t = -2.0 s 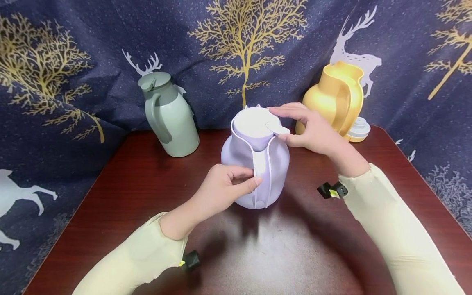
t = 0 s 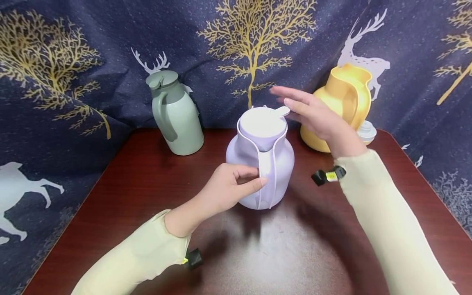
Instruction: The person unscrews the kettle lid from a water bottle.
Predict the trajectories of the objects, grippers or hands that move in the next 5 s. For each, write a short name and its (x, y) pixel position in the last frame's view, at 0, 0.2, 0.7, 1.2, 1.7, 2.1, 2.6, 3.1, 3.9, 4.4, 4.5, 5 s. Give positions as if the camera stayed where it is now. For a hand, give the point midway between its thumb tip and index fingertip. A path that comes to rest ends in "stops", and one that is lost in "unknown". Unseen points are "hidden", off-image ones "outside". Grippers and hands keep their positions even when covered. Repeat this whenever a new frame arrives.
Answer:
right hand: (276, 95) (293, 108) (273, 121) (267, 122) (263, 119) (260, 120) (259, 124) (259, 121) (264, 122) (261, 122) (261, 121) (262, 113)

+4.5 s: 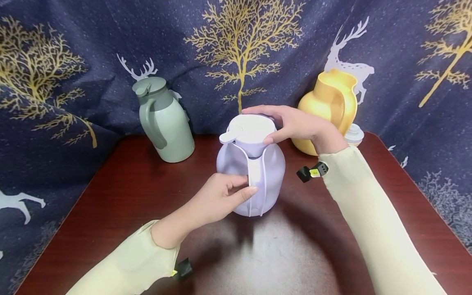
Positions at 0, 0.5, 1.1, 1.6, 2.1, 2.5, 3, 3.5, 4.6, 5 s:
right hand: (250, 127) (251, 119) (253, 127) (253, 127) (251, 125) (265, 117) (257, 131) (258, 125) (263, 117) (272, 131)

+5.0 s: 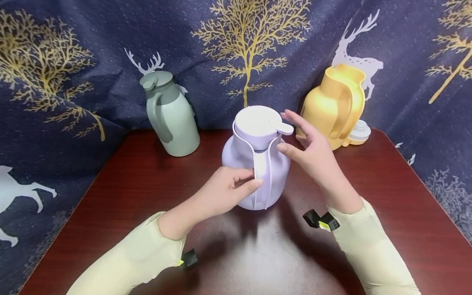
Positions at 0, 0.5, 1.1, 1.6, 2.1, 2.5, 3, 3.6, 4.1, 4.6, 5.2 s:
right hand: (279, 126) (270, 124) (267, 116) (265, 115) (283, 116) (271, 123) (260, 120) (259, 120) (266, 108) (262, 119) (258, 119)

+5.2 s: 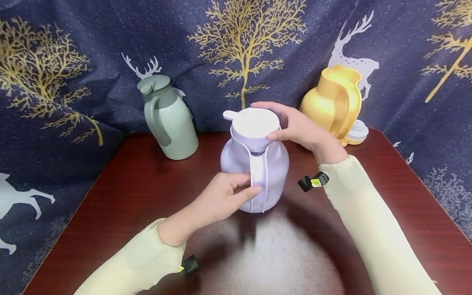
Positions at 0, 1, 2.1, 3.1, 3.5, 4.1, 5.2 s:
lavender kettle lid: (255, 125) (255, 126) (255, 127) (255, 126) (255, 125) (255, 125) (272, 110)
right hand: (255, 121) (257, 116) (254, 121) (265, 112) (263, 122) (261, 121) (277, 100)

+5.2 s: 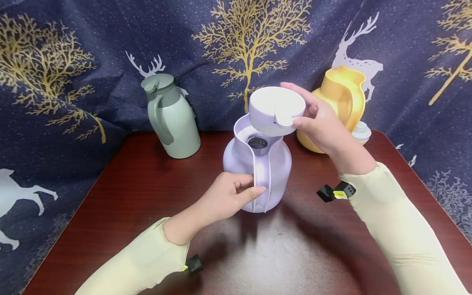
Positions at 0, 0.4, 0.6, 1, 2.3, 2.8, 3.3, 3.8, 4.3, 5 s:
lavender kettle lid: (277, 110) (306, 115) (324, 121) (332, 141) (331, 186) (328, 193) (321, 194) stops
right hand: (281, 100) (313, 107) (331, 114) (340, 134) (328, 178) (320, 186) (308, 187) (324, 191) (328, 191) (328, 192)

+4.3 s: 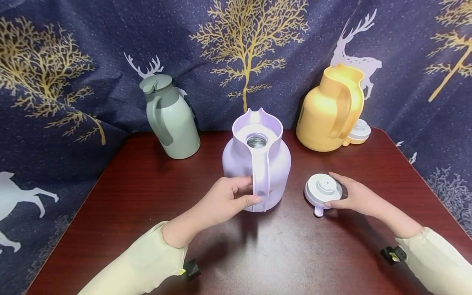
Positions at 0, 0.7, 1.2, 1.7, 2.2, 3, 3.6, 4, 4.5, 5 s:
lavender kettle: (257, 163) (257, 160) (256, 153) (255, 147) (255, 142) (245, 126) (243, 120) (243, 117) stops
lavender kettle lid: (323, 190) (322, 189) (310, 181) (299, 170) (294, 165) (282, 150) (279, 142) (278, 139) stops
left hand: (263, 195) (264, 191) (262, 179) (262, 167) (259, 159) (250, 136) (243, 126) (245, 122) stops
right hand: (328, 189) (327, 191) (314, 181) (302, 170) (297, 164) (286, 149) (282, 141) (281, 138) (281, 135) (282, 133)

